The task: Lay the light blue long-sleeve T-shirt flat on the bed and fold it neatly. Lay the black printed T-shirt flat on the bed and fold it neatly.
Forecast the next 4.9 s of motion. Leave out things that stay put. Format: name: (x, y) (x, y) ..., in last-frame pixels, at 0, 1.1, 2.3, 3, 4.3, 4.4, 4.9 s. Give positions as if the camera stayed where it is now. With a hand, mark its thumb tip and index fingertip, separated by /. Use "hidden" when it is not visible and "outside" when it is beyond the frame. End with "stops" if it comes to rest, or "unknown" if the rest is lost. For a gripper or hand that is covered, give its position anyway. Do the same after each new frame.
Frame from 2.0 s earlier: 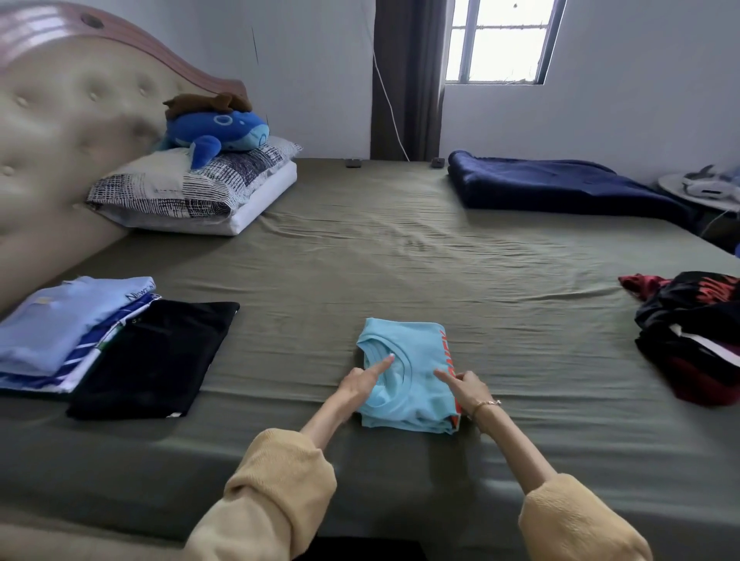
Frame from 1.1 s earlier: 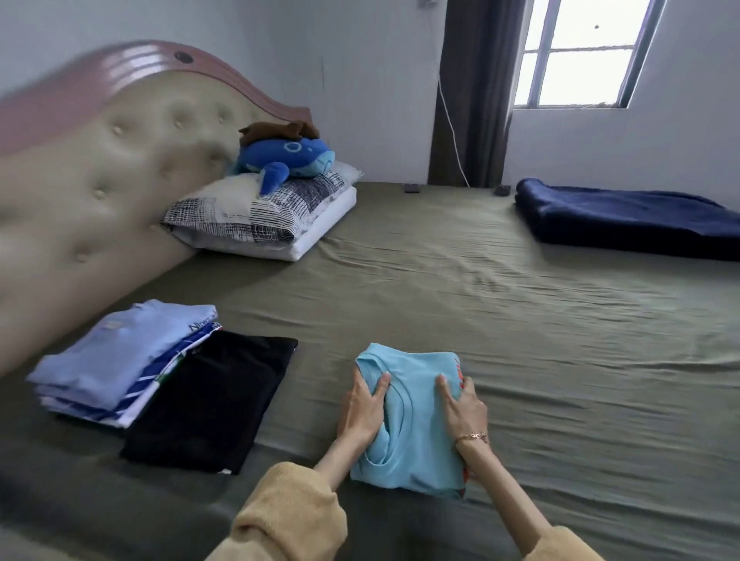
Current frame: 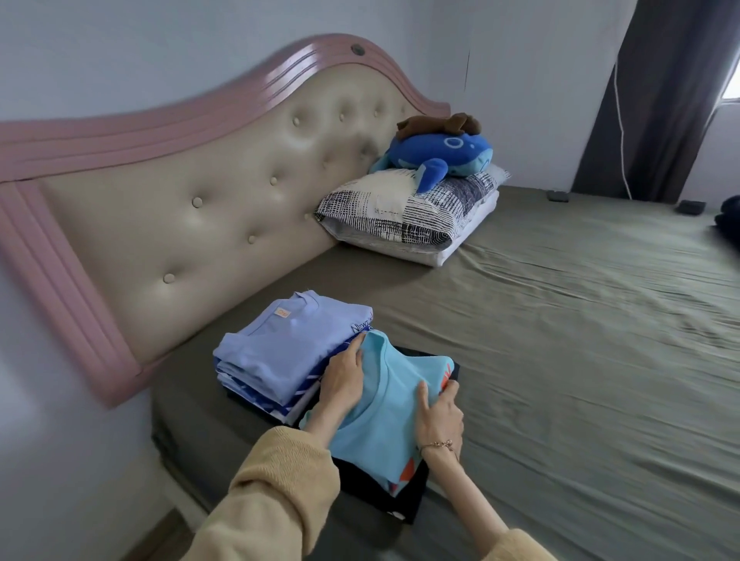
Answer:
light blue T-shirt with orange print: (387, 411) (384, 409) (371, 400) stops
left hand: (356, 348)/(359, 329) (383, 378)/(387, 350) outside outside (656, 414)/(664, 398) (618, 432)/(625, 416) (685, 492)/(650, 466)
right hand: (425, 382)/(437, 394) (394, 389)/(401, 359) outside outside outside outside outside

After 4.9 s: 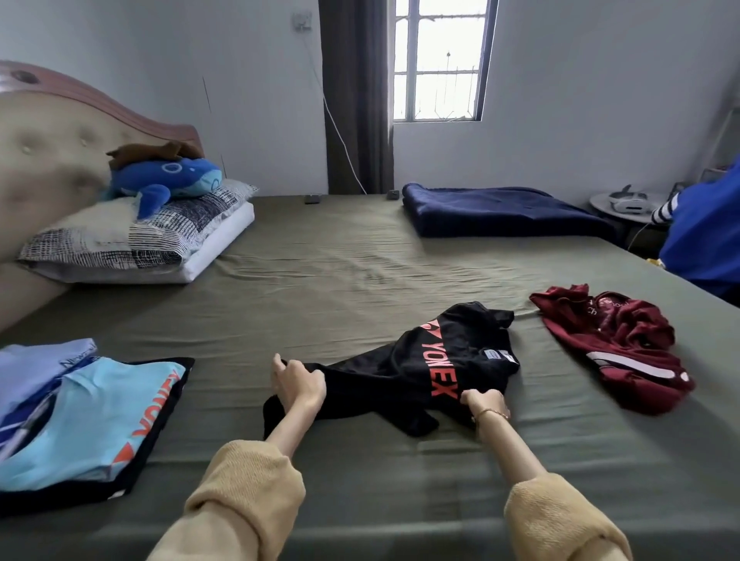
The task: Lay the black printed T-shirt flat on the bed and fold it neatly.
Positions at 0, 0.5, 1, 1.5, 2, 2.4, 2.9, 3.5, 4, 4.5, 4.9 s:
black T-shirt with red print: (410, 372) (428, 395) (450, 360) (445, 356) (360, 364) (325, 368) (339, 346) (340, 398) (338, 410) (335, 416) (329, 408)
left hand: (308, 373)/(299, 368) (455, 366)/(438, 344) (465, 280)/(462, 294) (418, 265)/(420, 264) (285, 287)/(295, 268) (231, 306)/(232, 278) (228, 314)/(206, 296) (230, 409)/(232, 411) (302, 449)/(287, 422) (304, 478)/(302, 462) (229, 389)/(232, 391)
right hand: (463, 399)/(470, 405) (469, 346)/(453, 321) (458, 353)/(471, 342) (486, 316)/(480, 313) (367, 377)/(368, 372) (344, 410)/(351, 400) (400, 301)/(398, 302) (416, 417)/(401, 406) (413, 464)/(402, 445) (418, 466)/(401, 446) (407, 434)/(409, 424)

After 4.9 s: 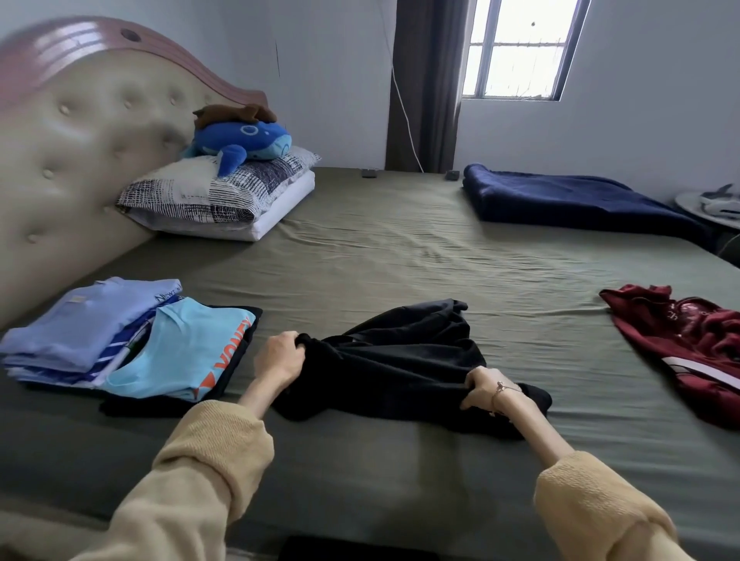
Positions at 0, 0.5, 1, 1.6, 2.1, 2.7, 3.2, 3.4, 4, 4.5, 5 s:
black T-shirt with red print: (395, 368) (417, 336) (432, 293) (450, 328) (474, 236) (462, 309) (464, 330) (462, 333) (469, 325) (462, 310) (457, 261)
left hand: (299, 339)/(300, 341) (285, 286)/(290, 294) (320, 211)/(332, 215) (369, 284)/(381, 299) (395, 167)/(395, 154) (363, 335)/(351, 336) (348, 373)/(335, 367) (350, 363)/(307, 355) (362, 341)/(361, 342) (374, 309)/(378, 307) (375, 241)/(380, 237)
right hand: (462, 407)/(464, 398) (540, 311)/(536, 308) (559, 266)/(532, 274) (541, 322)/(528, 333) (570, 160)/(565, 150) (538, 365)/(538, 360) (577, 390)/(586, 379) (579, 393)/(604, 381) (575, 380)/(565, 363) (532, 319)/(534, 318) (519, 254)/(527, 256)

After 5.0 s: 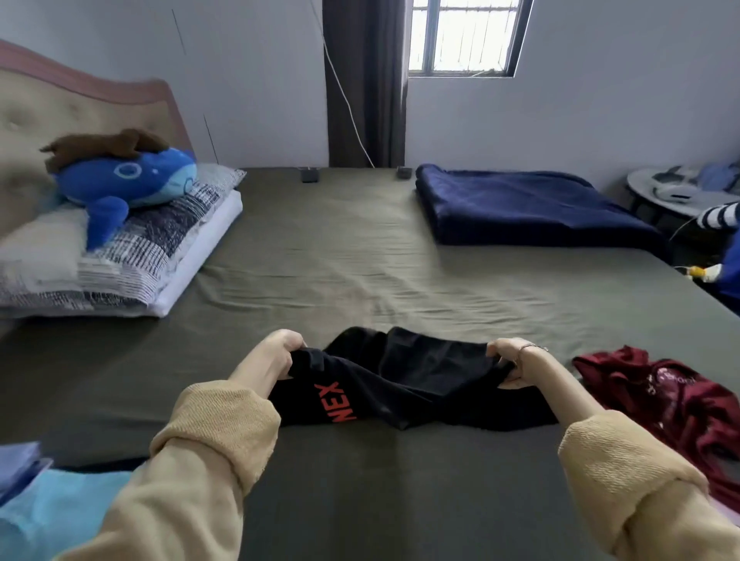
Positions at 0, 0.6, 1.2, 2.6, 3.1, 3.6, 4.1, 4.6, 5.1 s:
black T-shirt with red print: (410, 382) (396, 201) (382, 331) (427, 531) (427, 512) (422, 515) (431, 522) (423, 530) (418, 522)
left hand: (304, 358)/(307, 361) (297, 175)/(275, 134) (287, 366)/(267, 345) outside/(296, 551) outside outside/(504, 560) outside/(374, 539) outside/(339, 550) outside/(390, 556)
right hand: (486, 359)/(495, 366) (482, 161)/(514, 141) (481, 344)/(492, 352) outside outside outside outside outside outside

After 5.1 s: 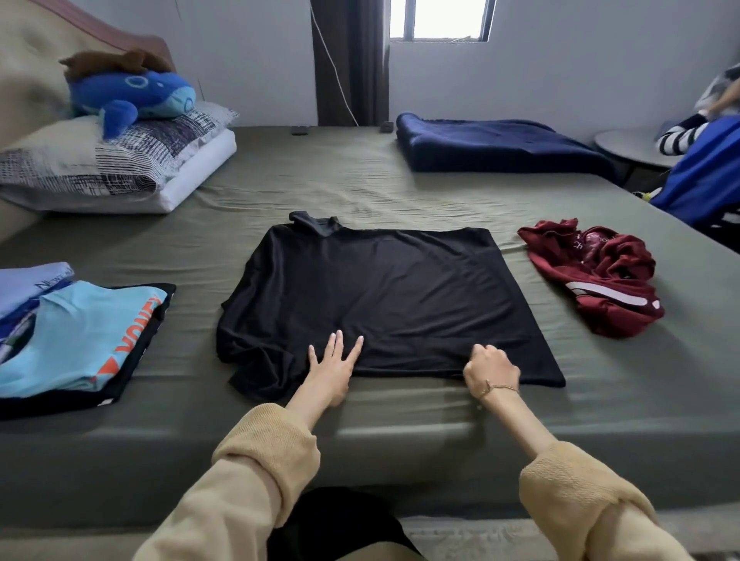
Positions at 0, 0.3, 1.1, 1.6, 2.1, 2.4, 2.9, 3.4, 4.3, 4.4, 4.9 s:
black T-shirt with red print: (379, 303) (376, 303) (380, 303) (388, 304) (383, 305) (382, 307) (382, 309) (380, 310) (370, 307) (369, 305) (363, 302)
left hand: (329, 374)/(358, 331) (403, 384)/(430, 344) (420, 357)/(419, 333) (249, 343)/(237, 328) (242, 349)/(236, 354) (232, 360)/(231, 364) (247, 371)/(213, 372) (242, 384)/(205, 376) (238, 300)/(236, 313) (226, 310)/(217, 318) (213, 300)/(203, 303)
right hand: (478, 357)/(476, 355) (533, 365)/(542, 358) (553, 369)/(554, 356) (385, 348)/(388, 338) (268, 361)/(294, 353) (275, 377)/(300, 356) (298, 362)/(304, 360) (308, 381)/(315, 383) (252, 377)/(262, 370) (253, 378)/(261, 370) (260, 371)/(257, 376)

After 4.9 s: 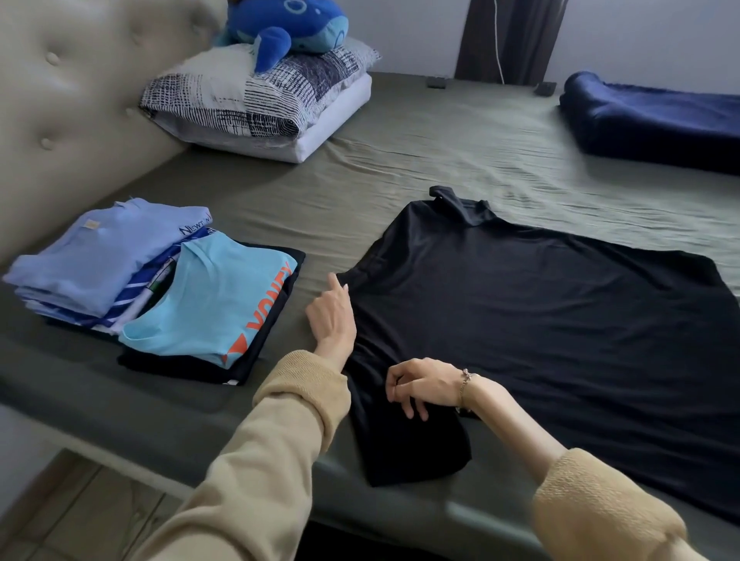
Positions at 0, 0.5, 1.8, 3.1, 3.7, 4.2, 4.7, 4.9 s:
black T-shirt with red print: (543, 341) (540, 345) (555, 341) (524, 301) (477, 278) stops
left hand: (345, 283)/(331, 282) (364, 324)/(361, 297) (553, 391)/(547, 351) (443, 251)/(436, 228) (427, 206)/(419, 213) (416, 205)/(416, 216) (412, 201)/(406, 218) (412, 201)/(403, 214)
right hand: (395, 394)/(392, 402) (368, 397)/(361, 353) (669, 411)/(690, 382) (459, 254)/(466, 236) (446, 204)/(450, 197) (446, 191)/(459, 198) (462, 186)/(472, 198) (461, 182)/(470, 180)

